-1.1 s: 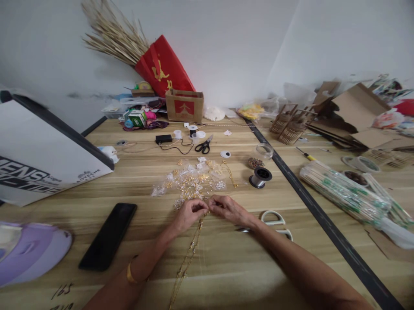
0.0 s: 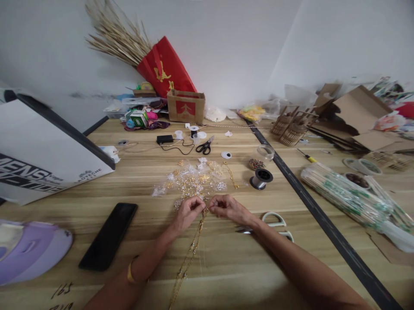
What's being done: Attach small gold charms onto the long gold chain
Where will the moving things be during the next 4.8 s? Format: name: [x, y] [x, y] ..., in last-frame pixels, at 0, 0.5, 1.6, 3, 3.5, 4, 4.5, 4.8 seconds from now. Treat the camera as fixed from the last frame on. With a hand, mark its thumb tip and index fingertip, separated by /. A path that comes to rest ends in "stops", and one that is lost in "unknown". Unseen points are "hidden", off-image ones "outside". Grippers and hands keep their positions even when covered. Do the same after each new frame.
left hand: [206, 205]/[204, 210] [204, 204]/[202, 208] [206, 207]/[205, 209] [212, 210]/[208, 212] [214, 212]/[210, 214] [212, 209]/[209, 212] stops
right hand: [210, 210]/[211, 212] [210, 210]/[211, 213] [211, 211]/[211, 213] [210, 206]/[209, 207] [210, 207]/[210, 207] [215, 205]/[216, 205] [211, 209]/[212, 211] [212, 209]/[212, 212]

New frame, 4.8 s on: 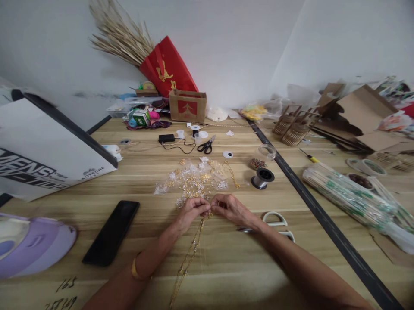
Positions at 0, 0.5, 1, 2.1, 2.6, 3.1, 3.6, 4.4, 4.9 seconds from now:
left hand: [213, 207]/[210, 209] [213, 208]/[209, 209] [211, 211]/[208, 208] [211, 211]/[209, 211] [210, 207]/[207, 206] [210, 206]/[208, 207] [209, 205]/[208, 207] [209, 203]/[206, 203] [209, 203]/[208, 201]
right hand: [213, 208]/[213, 211] [213, 210]/[212, 212] [211, 215]/[210, 213] [218, 199]/[215, 200] [215, 211]/[214, 215] [209, 209]/[210, 211] [211, 208]/[211, 209] [216, 210]/[218, 212] [217, 210]/[220, 211]

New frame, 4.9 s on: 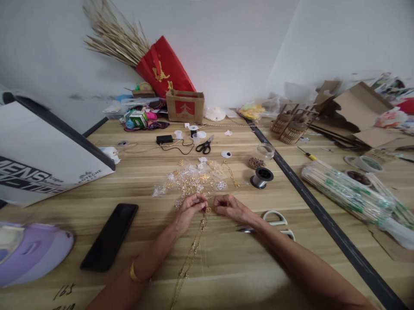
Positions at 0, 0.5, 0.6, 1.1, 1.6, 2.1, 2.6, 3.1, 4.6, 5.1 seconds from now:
left hand: [208, 204]/[207, 202] [208, 204]/[207, 203] [208, 205]/[208, 203] [210, 206]/[208, 203] [212, 211]/[209, 210] [211, 209]/[208, 210] [212, 212]/[209, 212] [211, 212]/[209, 213] [209, 214]/[212, 217] [206, 209]/[208, 211]
right hand: [216, 210]/[219, 212] [215, 206]/[215, 209] [214, 206]/[214, 209] [215, 205]/[214, 208] [215, 205]/[214, 208] [216, 205]/[215, 208] [214, 211]/[210, 213] [212, 209]/[211, 213] [212, 212]/[213, 217] [213, 205]/[212, 203]

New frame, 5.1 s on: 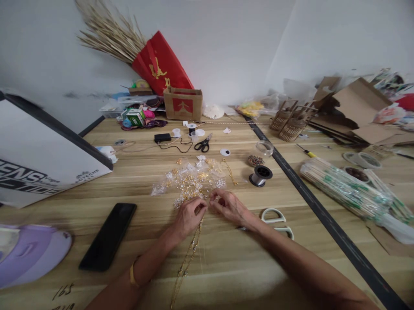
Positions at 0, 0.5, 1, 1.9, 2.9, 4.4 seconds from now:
right hand: [211, 203]/[210, 202] [210, 207]/[209, 209] [211, 208]/[212, 210] [210, 208]/[212, 211] [211, 207]/[213, 210] [211, 209]/[211, 214]

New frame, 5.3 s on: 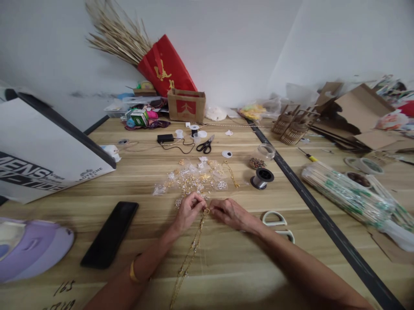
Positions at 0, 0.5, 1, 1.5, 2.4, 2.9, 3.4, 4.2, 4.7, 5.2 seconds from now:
left hand: [207, 202]/[204, 204] [209, 204]/[205, 205] [210, 205]/[208, 207] [212, 207]/[208, 207] [214, 213]/[211, 213] [213, 215]/[209, 215] [210, 218]/[208, 216] [204, 218]/[207, 218] [204, 218]/[206, 217] [206, 218]/[206, 214]
right hand: [213, 211]/[213, 217] [210, 212]/[210, 208] [208, 212]/[210, 212] [208, 209]/[210, 212] [210, 207]/[211, 212] [209, 211]/[210, 214] [209, 210]/[209, 214] [212, 215]/[215, 220] [214, 215]/[217, 221] [212, 213]/[208, 210]

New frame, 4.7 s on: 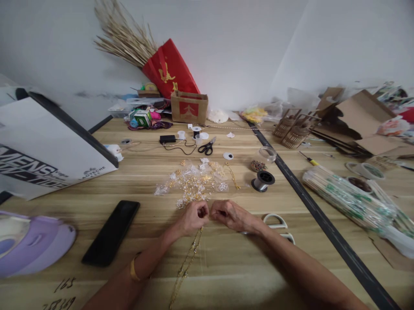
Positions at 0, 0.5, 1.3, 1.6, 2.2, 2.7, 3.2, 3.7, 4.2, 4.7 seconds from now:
left hand: [205, 219]/[207, 218] [207, 218]/[207, 215] [211, 214]/[210, 214] [212, 212]/[210, 214] [210, 213]/[208, 214] [209, 209]/[208, 211] [211, 212]/[206, 212] [214, 215]/[208, 214] [212, 219]/[209, 218] [212, 217]/[208, 217]
right hand: [215, 215]/[218, 222] [213, 214]/[209, 211] [212, 205]/[213, 211] [212, 204]/[214, 209] [212, 202]/[214, 208] [210, 213]/[211, 216] [212, 211]/[214, 216] [213, 212]/[214, 216] [216, 213]/[218, 219] [216, 212]/[219, 218]

